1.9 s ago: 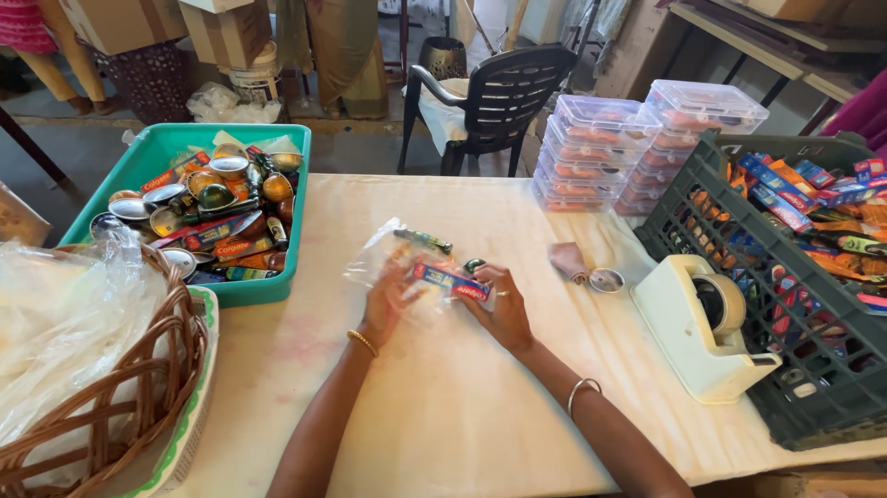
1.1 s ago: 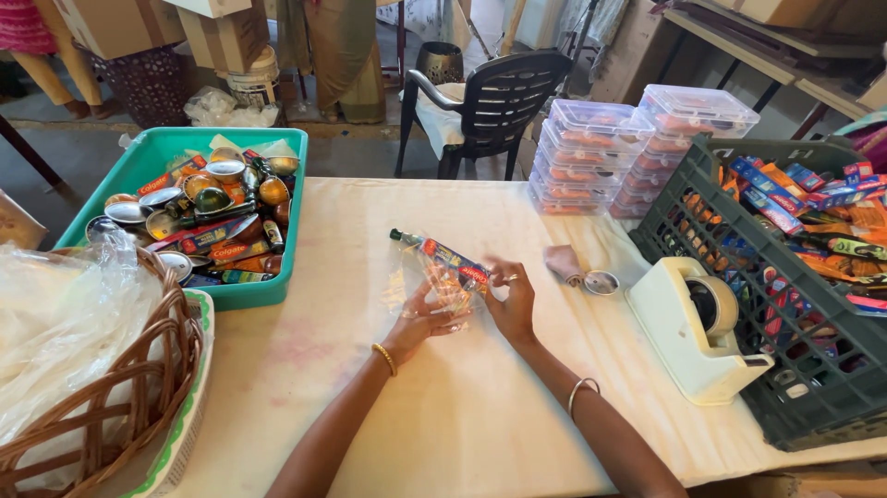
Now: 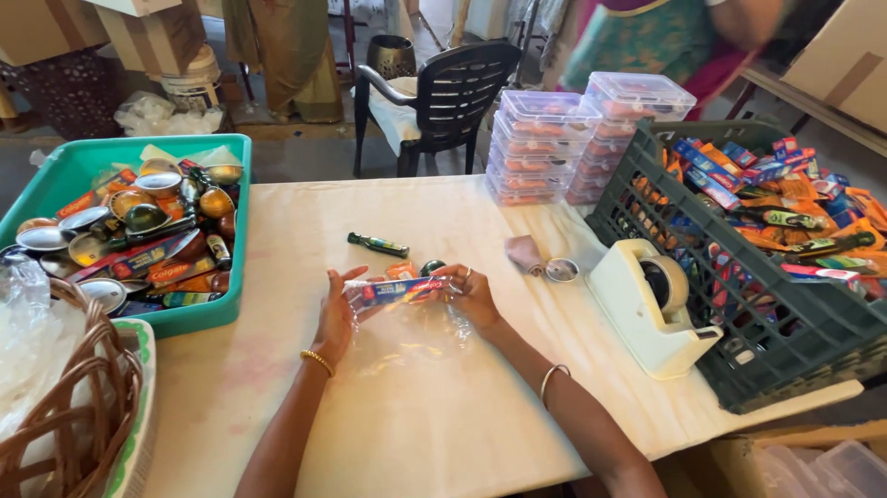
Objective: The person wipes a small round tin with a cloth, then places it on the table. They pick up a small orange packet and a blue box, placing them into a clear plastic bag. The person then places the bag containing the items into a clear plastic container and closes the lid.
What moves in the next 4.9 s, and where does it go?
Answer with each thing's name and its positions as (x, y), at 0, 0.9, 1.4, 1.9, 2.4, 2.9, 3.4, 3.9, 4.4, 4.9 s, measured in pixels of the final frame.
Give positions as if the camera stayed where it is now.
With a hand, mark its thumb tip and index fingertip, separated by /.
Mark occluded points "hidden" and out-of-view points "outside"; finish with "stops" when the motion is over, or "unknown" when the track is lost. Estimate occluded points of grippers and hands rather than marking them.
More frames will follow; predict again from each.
clear plastic bag: (406, 318) (407, 313) (403, 317) (341, 260) (348, 265) (353, 265) (368, 273) (372, 271) (394, 285) (388, 278)
blue and red toothpaste box: (402, 290) (404, 278) (400, 282) (307, 240) (318, 241) (327, 244) (345, 251) (349, 249) (382, 257) (369, 256)
small dark green bottle: (377, 245) (377, 245) (377, 245) (377, 245) (370, 238) (413, 241) (429, 231) (420, 232) (387, 271) (367, 272)
left hand: (331, 271)/(364, 268) (381, 288)/(384, 282) (382, 289)/(383, 277) (291, 264)/(298, 256) (302, 263)/(307, 254) (312, 265)/(314, 257) (328, 269)/(330, 262) (330, 265)/(335, 257) (365, 272)/(367, 267) (370, 282)/(360, 268)
right hand: (441, 296)/(436, 274) (439, 290)/(442, 270) (439, 298)/(441, 277) (434, 255)/(439, 252) (386, 246)/(383, 233) (420, 255)/(428, 241) (454, 235)/(467, 219) (448, 234)/(459, 217) (412, 276)/(420, 255) (426, 268)/(424, 262)

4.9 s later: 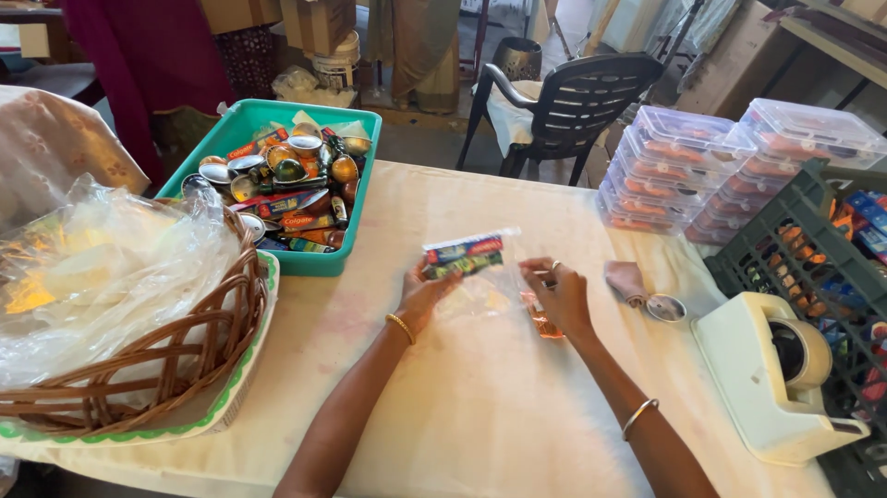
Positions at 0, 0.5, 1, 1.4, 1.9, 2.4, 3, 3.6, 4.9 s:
clear plastic bag: (477, 274) (467, 257) (464, 254) (467, 261) (471, 267) (481, 279) (480, 284) (483, 287) (521, 284)
blue and red toothpaste box: (463, 249) (443, 235) (443, 234) (448, 238) (455, 243) (474, 255) (478, 261) (483, 266) (555, 273)
small dark green bottle: (464, 264) (448, 250) (445, 249) (452, 254) (456, 261) (470, 269) (469, 275) (472, 278) (527, 282)
small orange packet: (541, 315) (530, 314) (523, 303) (545, 257) (534, 270) (493, 288) (468, 300) (467, 306) (494, 297)
left hand: (460, 275)/(452, 259) (441, 263)/(431, 246) (440, 263)/(432, 248) (447, 268)/(438, 249) (450, 272)/(442, 255) (460, 278)/(458, 261) (464, 289)/(452, 256) (466, 289)/(451, 253) (463, 262)/(483, 253)
right hand: (521, 273)/(520, 266) (518, 318)/(537, 305) (509, 302)/(534, 297) (548, 258)/(561, 249) (555, 249)/(557, 251) (519, 277)/(520, 272) (506, 299)/(511, 280) (502, 312)/(502, 313) (515, 280)/(520, 270)

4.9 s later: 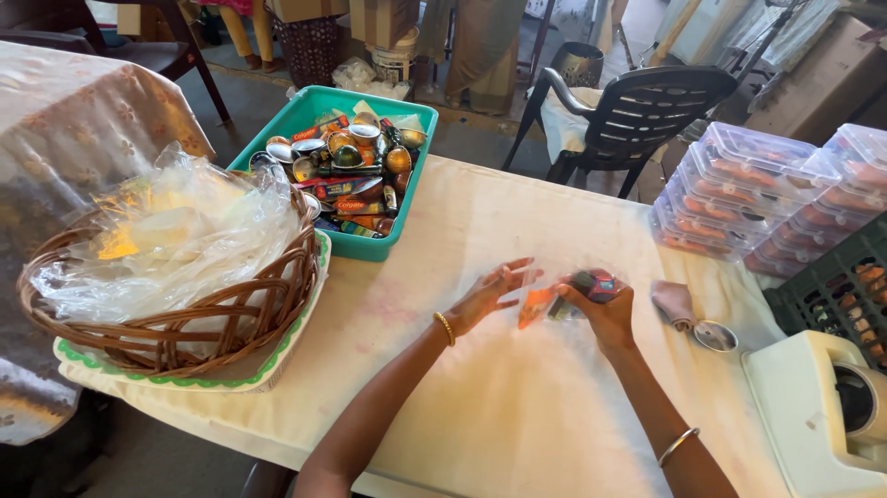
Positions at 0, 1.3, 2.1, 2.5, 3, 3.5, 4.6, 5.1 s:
clear plastic bag: (565, 295) (530, 290) (528, 283) (523, 283) (522, 283) (520, 283) (515, 284) (515, 289)
blue and red toothpaste box: (603, 288) (564, 289) (555, 294) (552, 294) (549, 295) (548, 294) (538, 295) (538, 301)
small dark green bottle: (572, 293) (537, 292) (535, 291) (532, 290) (528, 290) (527, 290) (520, 287) (519, 293)
small orange packet: (536, 304) (503, 289) (502, 289) (499, 288) (498, 285) stops
left hand: (507, 266)/(528, 259) (515, 287)/(517, 280) (494, 253)/(500, 248) (492, 250)/(495, 242) (485, 248)/(490, 250) (461, 229)/(455, 234) (482, 244)/(485, 238) (489, 253)/(488, 236)
right hand: (559, 290)/(565, 281) (537, 301)/(540, 295) (586, 272)/(585, 264) (581, 275)/(584, 264) (583, 275)/(580, 273) (579, 280)/(574, 275) (571, 275)/(572, 273) (564, 282)/(585, 264)

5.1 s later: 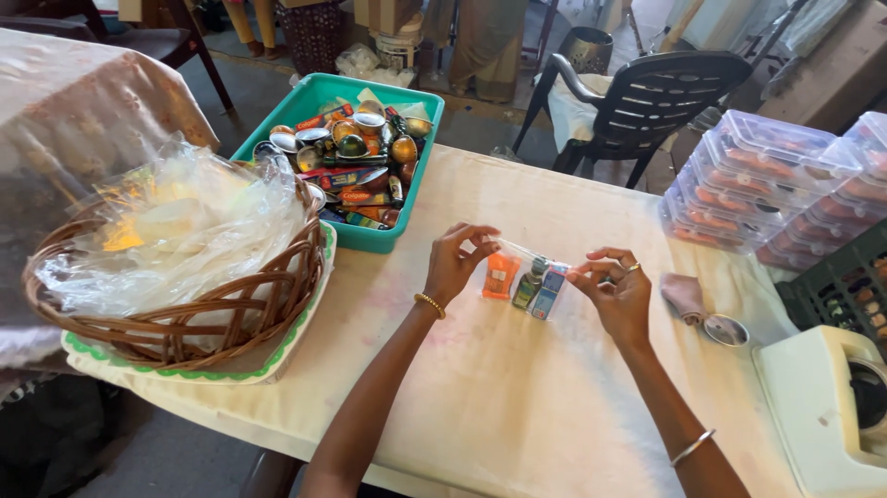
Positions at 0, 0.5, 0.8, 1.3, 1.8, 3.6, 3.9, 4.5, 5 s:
clear plastic bag: (524, 279) (525, 281) (541, 258) (513, 271) stops
blue and red toothpaste box: (547, 292) (547, 292) (561, 264) (537, 273) stops
small dark green bottle: (528, 284) (531, 284) (544, 258) (519, 266) stops
small orange packet: (500, 275) (502, 274) (519, 249) (494, 264) stops
clear plastic container with hinged lid: hidden hidden hidden hidden hidden hidden (736, 349) (465, 254) (462, 250)
left hand: (497, 243)/(496, 226) (498, 246)/(496, 241) (502, 243)/(497, 241) (486, 281)/(488, 276) (481, 279)/(489, 282) (469, 279)/(468, 279) (460, 279)/(467, 271) (461, 274)/(450, 226) (444, 268)/(449, 226)
right hand: (574, 273)/(595, 255) (566, 291)/(567, 273) (579, 275)/(572, 271) (559, 304)/(559, 305) (596, 340)/(589, 334) outside (777, 434)/(848, 423) (494, 298)/(509, 252) (500, 318)/(522, 251)

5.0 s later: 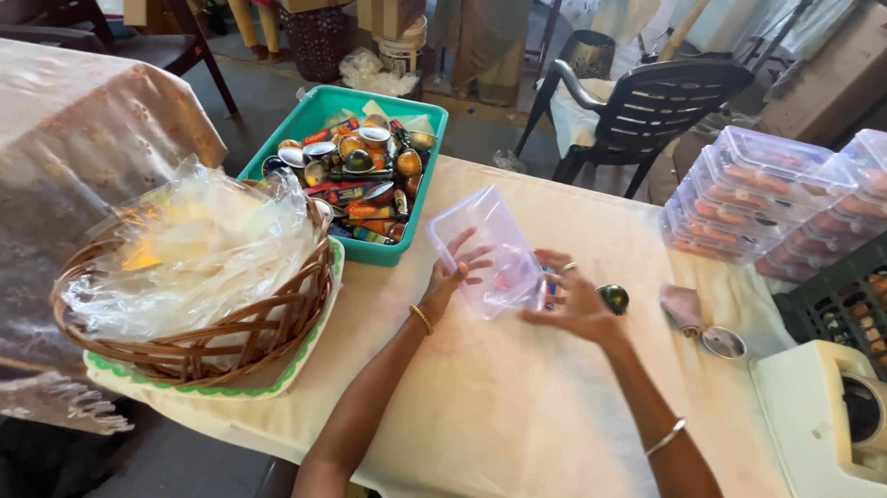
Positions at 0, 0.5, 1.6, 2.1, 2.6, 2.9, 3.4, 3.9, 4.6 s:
clear plastic bag: (527, 284) (527, 284) (527, 284) (527, 284) (527, 284) (538, 278) (571, 291) (573, 289) (591, 287)
blue and red toothpaste box: (550, 290) (550, 290) (550, 290) (550, 290) (550, 290) (561, 273) (580, 278) (580, 274) (596, 270)
small dark green bottle: (535, 266) (535, 266) (535, 266) (535, 266) (535, 266) (546, 274) (568, 290) (570, 287) (590, 284)
small orange packet: (503, 277) (503, 277) (503, 277) (503, 277) (503, 277) (520, 277) (555, 305) (558, 302) (582, 301)
clear plastic container with hinged lid: (485, 252) (521, 264) (506, 227) (495, 211) (506, 216) (516, 238) (506, 282) (510, 288) (523, 295)
left hand: (471, 268)/(471, 228) (490, 291)/(508, 254) (483, 260)/(454, 227) (479, 260)/(443, 229) (461, 249)/(437, 237) (471, 266)/(440, 251) (467, 281)/(434, 268) (468, 280)/(437, 259) (478, 293)/(457, 274)
right hand: (523, 315)/(541, 253) (586, 256)/(568, 258) (592, 260)/(619, 246) (514, 326)/(533, 309) (534, 313)/(527, 297) (533, 323)/(543, 311) (601, 312)/(621, 329) (586, 323)/(602, 341) (632, 309)/(621, 306)

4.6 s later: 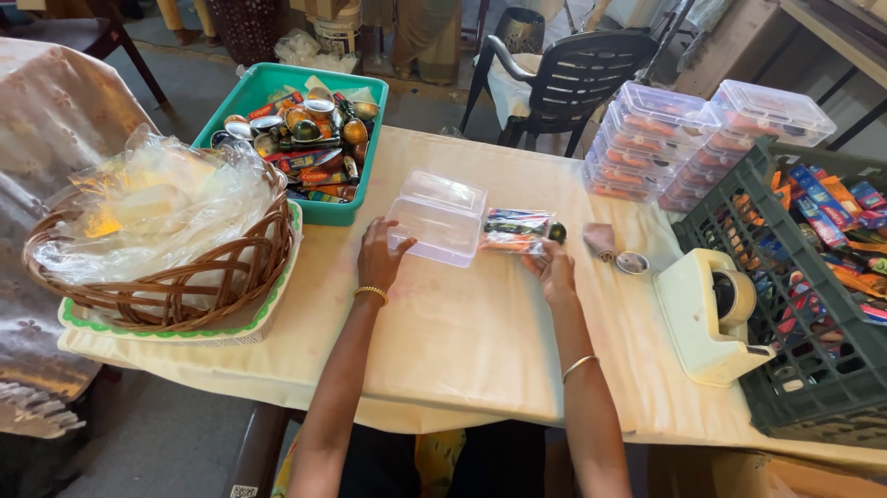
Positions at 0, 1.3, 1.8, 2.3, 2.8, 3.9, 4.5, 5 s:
clear plastic bag: (516, 231) (510, 197) (516, 207) (496, 208) (468, 230) (465, 243) (460, 247) (457, 253)
blue and red toothpaste box: (518, 216) (514, 181) (516, 192) (493, 191) (464, 209) (468, 224) (465, 232) (463, 235)
small dark green bottle: (514, 228) (511, 191) (515, 202) (493, 204) (465, 222) (465, 239) (460, 246) (458, 251)
small orange packet: (509, 243) (504, 206) (511, 217) (494, 224) (468, 243) (462, 259) (455, 263) (454, 266)
clear plastic container with hinged lid: (437, 221) (479, 233) (464, 226) stops
left hand: (411, 236)/(392, 222) (464, 267)/(449, 254) (454, 261)/(436, 263) (419, 228)/(417, 223) (403, 216)/(403, 215) (450, 248)/(455, 226) (436, 259)/(449, 233) (438, 262)/(447, 233)
right hand: (543, 240)/(536, 240) (551, 212)/(538, 210) (547, 209)/(531, 208) (534, 212)/(520, 212) (508, 226)/(491, 225) (487, 250)/(495, 249) (477, 253)/(477, 219) (480, 267)/(475, 225)

